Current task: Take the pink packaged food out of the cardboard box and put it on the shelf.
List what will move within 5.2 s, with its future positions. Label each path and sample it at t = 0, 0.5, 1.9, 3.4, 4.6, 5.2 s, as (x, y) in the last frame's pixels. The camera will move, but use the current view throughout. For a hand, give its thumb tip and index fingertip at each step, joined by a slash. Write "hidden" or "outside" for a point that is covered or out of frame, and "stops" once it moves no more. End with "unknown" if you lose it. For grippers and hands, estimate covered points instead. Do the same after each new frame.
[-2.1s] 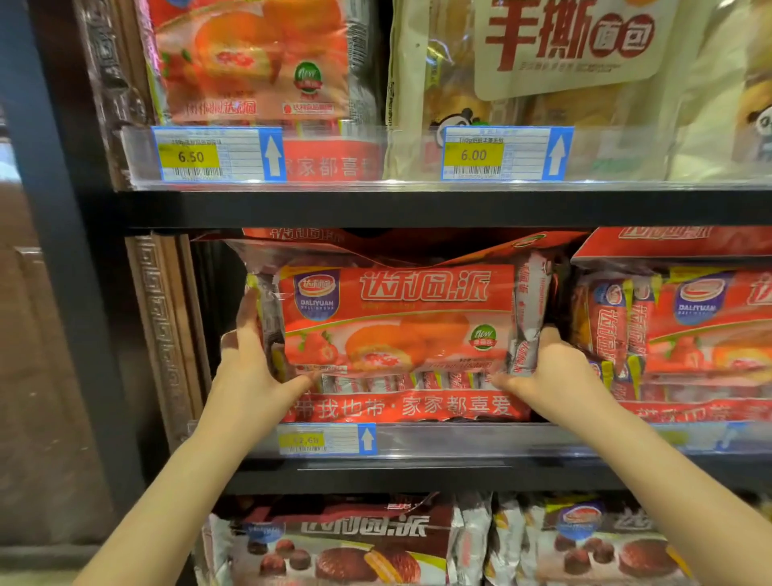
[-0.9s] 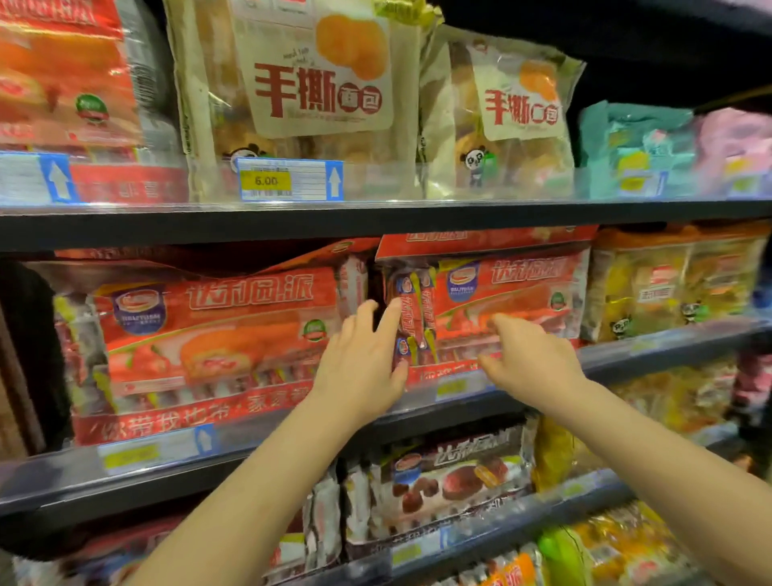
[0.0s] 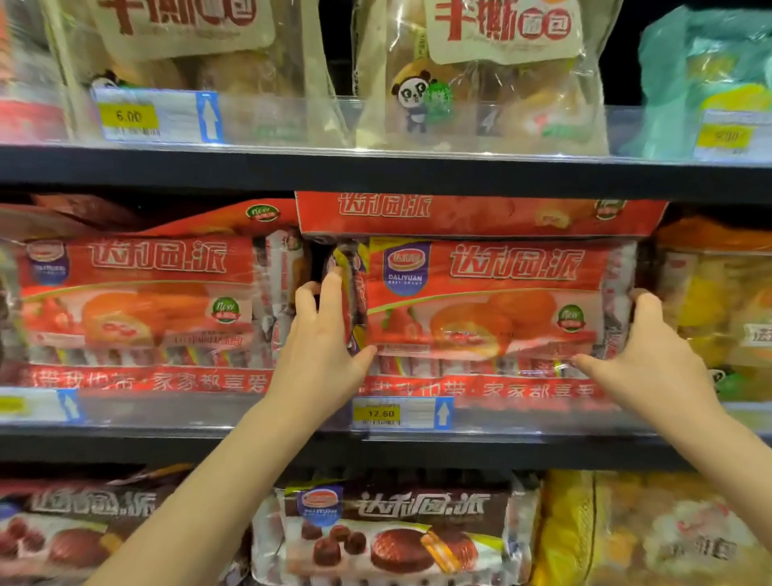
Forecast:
red strawberry pie pack: (482, 304) (464, 303) (440, 298) stops
orange French soft bread bag: (721, 314) (721, 314) (721, 314) (760, 311) (748, 309) (748, 311)
left hand: (375, 345)/(339, 266) (357, 345)/(327, 260) (497, 327)/(475, 307) (708, 362)/(663, 305) (686, 357)/(640, 283) outside
right hand: (568, 357)/(628, 301) (551, 353)/(608, 296) (548, 341)/(562, 317) outside outside outside

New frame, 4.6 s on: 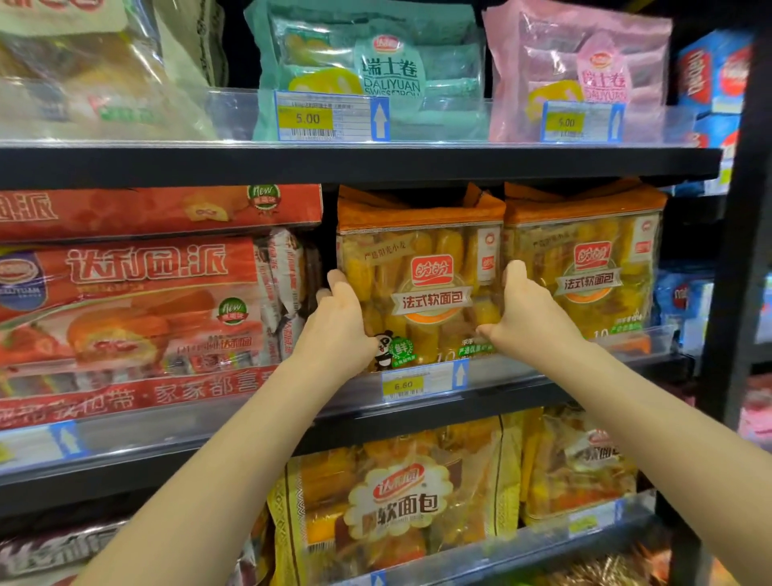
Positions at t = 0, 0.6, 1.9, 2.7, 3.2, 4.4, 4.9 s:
left hand: (378, 332)/(339, 266) (551, 323)/(526, 288) (554, 309)/(535, 312) (479, 332)/(481, 261) (477, 327)/(494, 243) (526, 343)/(516, 329) (680, 215)/(657, 224)
right hand: (476, 325)/(498, 283) (619, 305)/(640, 280) (607, 310)/(626, 290) (590, 315)/(642, 250) (573, 319)/(630, 247) (563, 312)/(560, 286) outside

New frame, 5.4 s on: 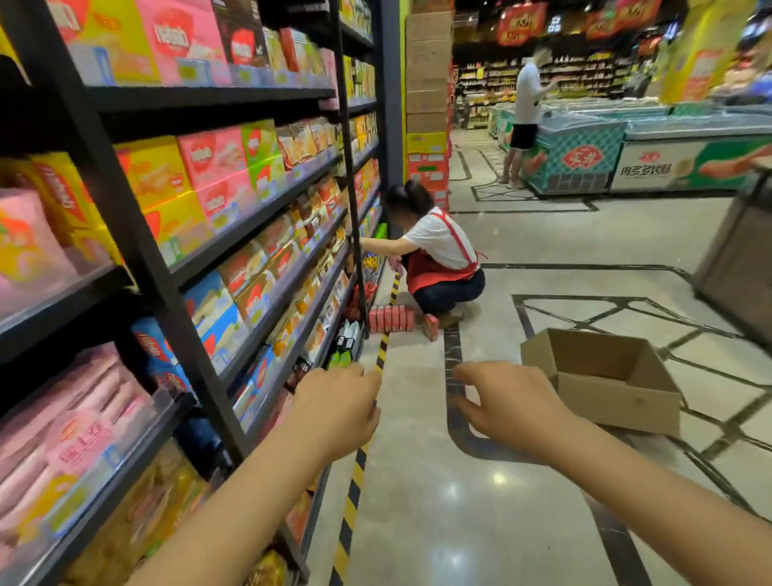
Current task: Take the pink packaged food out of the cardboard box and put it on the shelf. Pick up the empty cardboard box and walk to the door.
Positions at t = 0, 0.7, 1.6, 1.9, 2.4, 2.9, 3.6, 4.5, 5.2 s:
open brown cardboard box: (603, 381) (603, 381) (603, 381) (603, 381) (603, 381) (603, 381) (603, 381) (604, 373) (660, 266)
left hand: (386, 395)/(372, 385) (593, 272)/(592, 260) (663, 258)/(669, 245) (660, 240)/(665, 227) (623, 218)/(621, 210) (616, 231)/(609, 233) (564, 345)/(557, 332) (556, 352)/(552, 335) (601, 245)/(600, 229)
right hand: (448, 384)/(449, 368) (671, 267)/(669, 250) (771, 237)/(771, 232) (760, 233)/(755, 235) (707, 224)/(706, 216) (684, 234)/(679, 237) (648, 355)/(647, 353) (665, 365)/(666, 355) (750, 259)/(754, 251)

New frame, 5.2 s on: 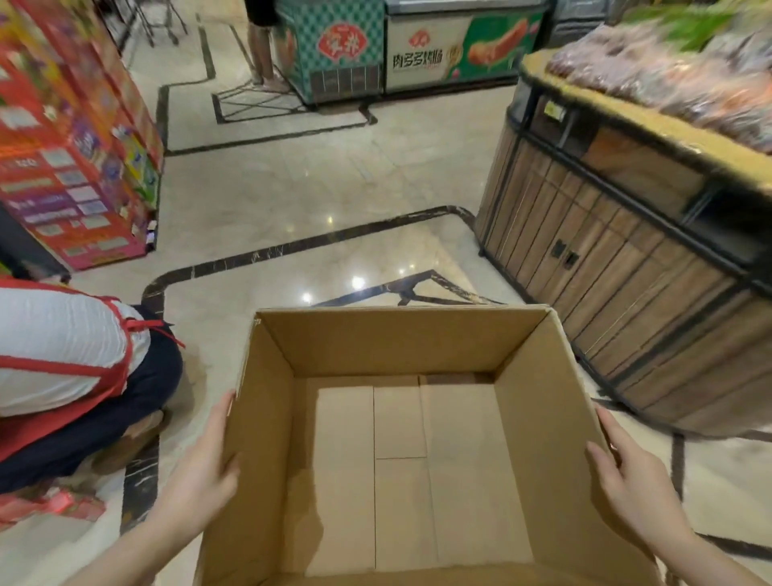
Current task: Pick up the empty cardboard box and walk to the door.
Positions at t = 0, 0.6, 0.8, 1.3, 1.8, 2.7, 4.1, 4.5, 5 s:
open brown cardboard box: (408, 453) outside outside hidden hidden hidden hidden hidden hidden
left hand: (239, 459)/(234, 386) (476, 468)/(604, 361) outside unknown

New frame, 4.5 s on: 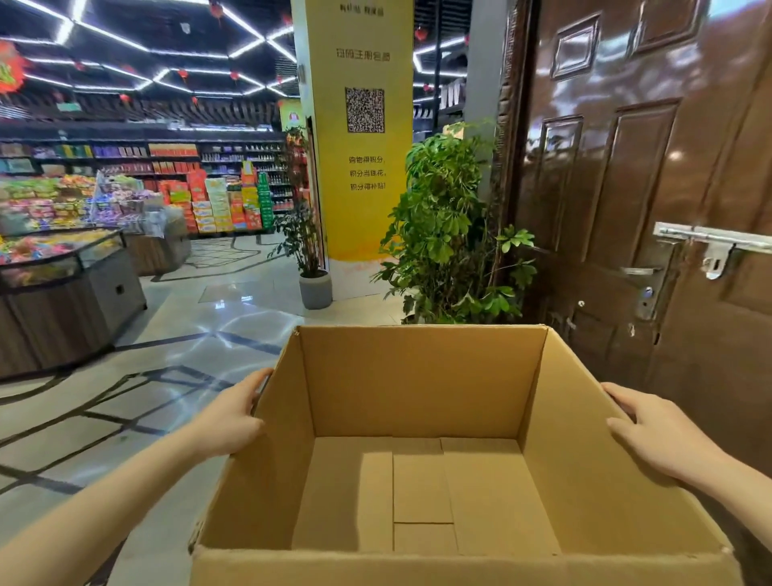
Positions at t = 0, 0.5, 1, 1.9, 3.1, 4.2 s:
open brown cardboard box: (428, 465) (460, 362) (476, 324) (552, 328) (540, 440) (535, 484)
left hand: (273, 419)/(284, 367) (357, 321)/(360, 292) (401, 284)/(412, 263) (498, 297)/(514, 281) (506, 404)/(519, 393) (501, 445)/(514, 432)
right hand: (609, 420)/(585, 391) (597, 340)/(581, 323) (591, 321)/(590, 307) (642, 344)/(657, 336) (598, 490)/(619, 485) (591, 534)/(607, 533)

